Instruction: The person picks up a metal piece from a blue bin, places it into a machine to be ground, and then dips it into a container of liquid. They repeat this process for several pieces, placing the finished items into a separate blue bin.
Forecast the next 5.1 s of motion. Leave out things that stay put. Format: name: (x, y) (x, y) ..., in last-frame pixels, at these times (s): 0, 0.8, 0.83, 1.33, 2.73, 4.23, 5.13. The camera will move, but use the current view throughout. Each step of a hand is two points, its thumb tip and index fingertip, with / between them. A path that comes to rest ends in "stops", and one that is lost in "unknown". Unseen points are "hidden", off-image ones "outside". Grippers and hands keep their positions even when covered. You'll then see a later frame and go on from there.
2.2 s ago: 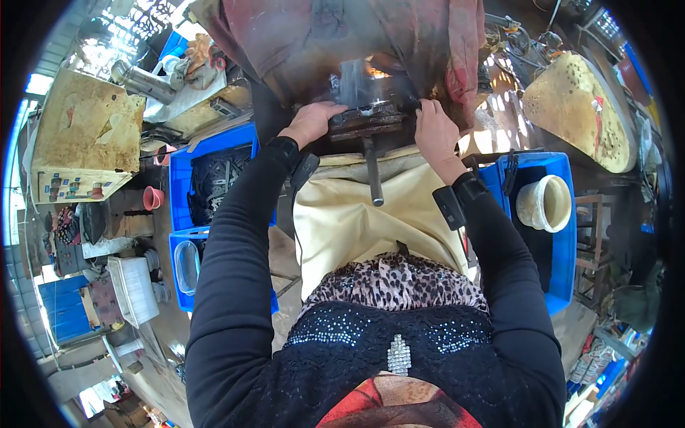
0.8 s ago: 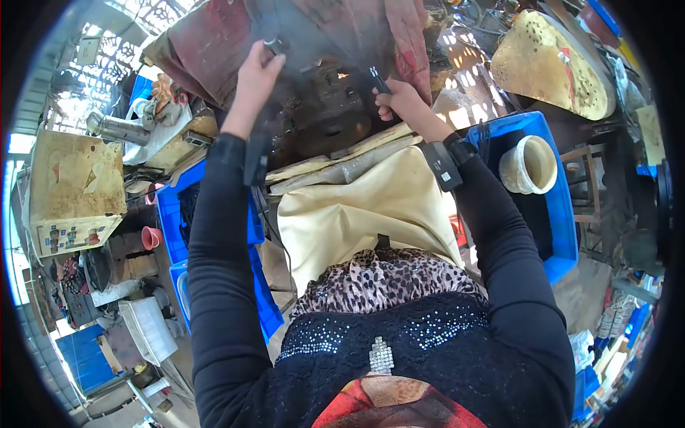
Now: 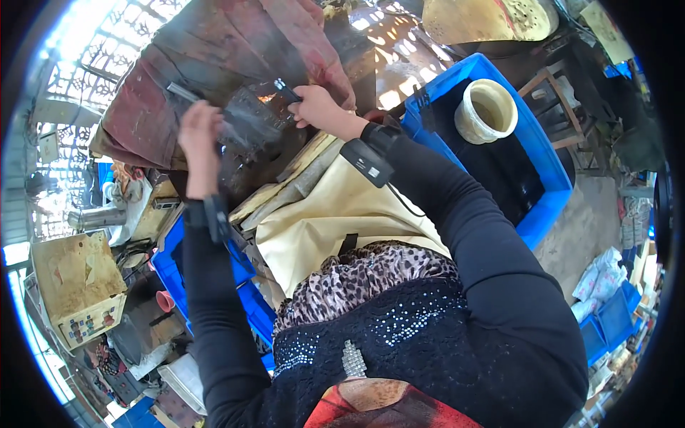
dark flat metal blade: (288, 92) (434, 111) (438, 106) (439, 89) hidden hidden hidden
dark metal blade with bright tip: hidden (272, 168) (276, 161) (280, 165) (299, 169) (321, 148) (474, 100)
left hand: (206, 108)/(207, 104) (254, 166)/(255, 159) (258, 164)/(258, 156) (270, 161)/(270, 149) (283, 159)/(287, 154) (313, 141)/(324, 139) (269, 133)/(268, 124)
right hand: (285, 112)/(284, 105) (432, 97)/(438, 99) (433, 99)/(438, 102) (436, 96)/(438, 97) (412, 96)/(421, 95) (335, 169)/(340, 164) (479, 107)/(481, 109)

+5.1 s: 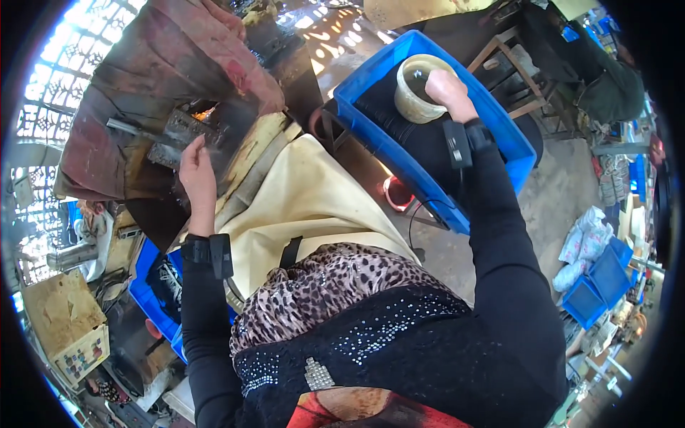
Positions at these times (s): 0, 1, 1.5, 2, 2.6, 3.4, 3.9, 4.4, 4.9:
dark metal blade with bright tip: (422, 77) (469, 161) (487, 162) (495, 160) (491, 160) hidden hidden hidden hidden
left hand: (206, 146)/(205, 137) (219, 135)/(209, 128) (217, 137)/(208, 131) (212, 140)/(206, 134) (212, 141)/(207, 134) (214, 141)/(209, 136) (214, 141)/(210, 136) (222, 138)/(220, 139) (182, 186)/(177, 174)
right hand: (428, 84)/(431, 85) (474, 156)/(475, 157) (489, 164)/(490, 168) (491, 165)/(494, 170) (489, 163)/(493, 168) (489, 168)/(490, 168) (490, 167)/(492, 166) (479, 135)/(479, 137) (212, 102)/(227, 89)

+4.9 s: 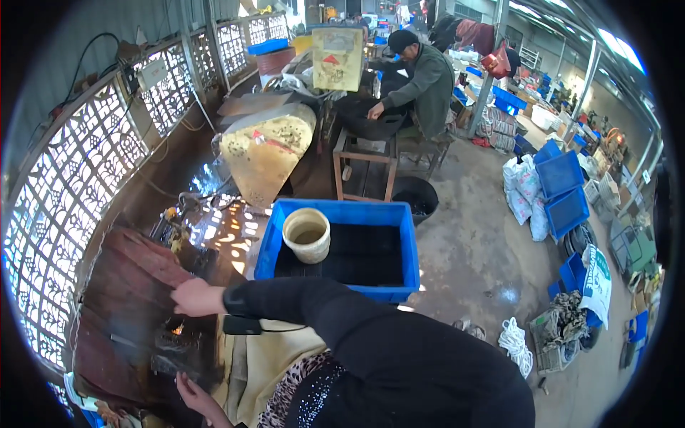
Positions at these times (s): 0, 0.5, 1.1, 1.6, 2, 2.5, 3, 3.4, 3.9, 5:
metal clamp fixture with lever handle: (169, 355) hidden hidden hidden hidden (178, 375) (197, 364) (201, 371) stops
narrow black metal blade: hidden (114, 336) hidden hidden hidden hidden hidden (244, 387) (181, 353) (188, 310)
left hand: (188, 381)/(180, 373) outside/(198, 425) outside/(201, 424) (196, 425)/(189, 420) (186, 404)/(174, 396) (181, 390)/(166, 384) (186, 392)/(175, 382) (196, 385)/(197, 385) (195, 375)/(198, 378) outside
right hand: (182, 312)/(187, 301) (129, 355)/(121, 335) (123, 354)/(110, 338) (119, 343)/(115, 339) (115, 339)/(111, 333) (119, 332)/(116, 327) (237, 387)/(230, 384) (247, 390)/(238, 386) (181, 362)/(185, 356) (197, 319)/(198, 315)

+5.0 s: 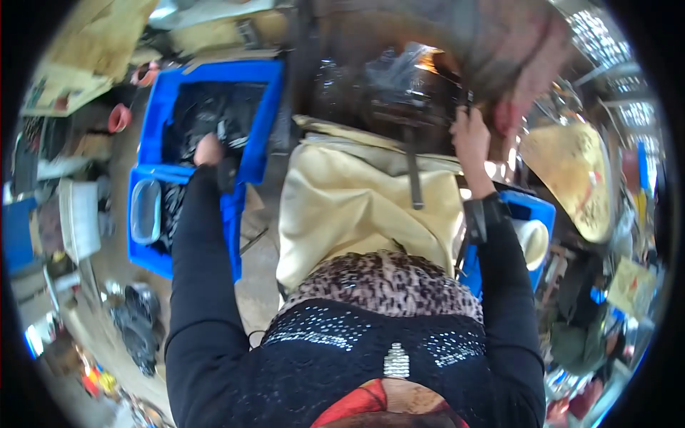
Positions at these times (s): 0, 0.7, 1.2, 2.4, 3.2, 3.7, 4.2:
metal clamp fixture with lever handle: (408, 128) (408, 128) (408, 128) (408, 128) (408, 128) (403, 121) (404, 65)
narrow black metal blade: (469, 103) (468, 107) (477, 115) (446, 101) (439, 109) (399, 196) outside
flat steel blade blank: hidden hidden (225, 123) (372, 76) (378, 80) (332, 63) (320, 72)
left hand: (218, 141)/(216, 142) (221, 127)/(217, 125) (218, 126)/(217, 126) (365, 88)/(368, 86) (370, 87)/(369, 90) (327, 80)/(329, 71) (341, 89)/(347, 73)
right hand: (460, 114)/(462, 113) (462, 117)/(461, 123) (470, 122)/(472, 127) (444, 108)/(448, 113) (435, 125)/(436, 117) (405, 182)/(402, 167) outside

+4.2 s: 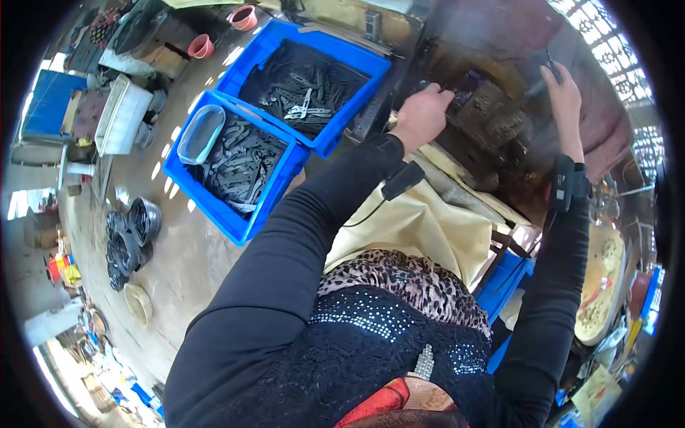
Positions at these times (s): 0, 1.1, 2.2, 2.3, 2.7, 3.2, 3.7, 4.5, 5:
narrow black metal blade: (553, 68) (516, 153) (521, 156) (521, 155) (519, 159) (517, 160) (514, 161) (463, 176) (545, 154)
grey metal blade with holes: hidden hidden hidden hidden hidden (309, 99) (314, 94) (444, 169) (479, 104)
left hand: (438, 109)/(448, 98) (433, 103)/(438, 100) (284, 117)/(288, 108) (285, 116)/(290, 107) (302, 103)/(302, 101) (305, 110)/(304, 112) (313, 90)/(315, 96) (457, 160)/(458, 169) (452, 136)/(471, 133)
right hand: (543, 67)/(551, 63) (514, 164)/(517, 160) (519, 165)/(522, 159) (520, 165)/(522, 159) (519, 169)/(522, 163) (517, 173)/(518, 171) (511, 164)/(516, 159) (454, 182)/(462, 164) (528, 150)/(519, 149)

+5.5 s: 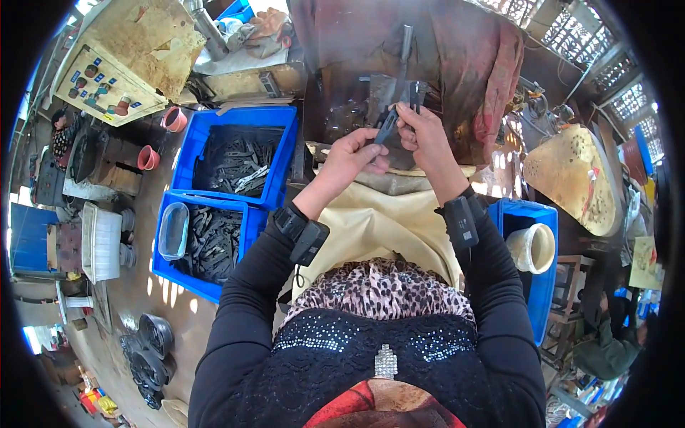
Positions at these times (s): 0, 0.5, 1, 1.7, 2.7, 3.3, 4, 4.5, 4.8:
narrow black metal blade: (415, 98) (428, 112) (418, 127) (424, 124) hidden (386, 101) (427, 54) (404, 31) (398, 26)
grey metal blade with holes: (385, 126) (290, 127) hidden hidden hidden hidden hidden hidden hidden
pair of grey metal blades: hidden hidden hidden hidden (274, 113) (360, 142) (351, 115) stops
left hand: (375, 147)/(382, 136) (287, 149)/(287, 142) (231, 168)/(227, 169) (256, 159)/(255, 161) (273, 125)/(273, 123) (356, 146)/(365, 148) (356, 123)/(346, 128) (359, 124)/(351, 129) (360, 125)/(352, 131)
right hand: (403, 105)/(401, 115) (420, 120)/(422, 125) (419, 132)/(423, 130) (421, 133)/(425, 133) (421, 123)/(426, 125) (375, 114)/(374, 119) (421, 55)/(424, 51) (400, 33)/(413, 36) (396, 31)/(409, 35)

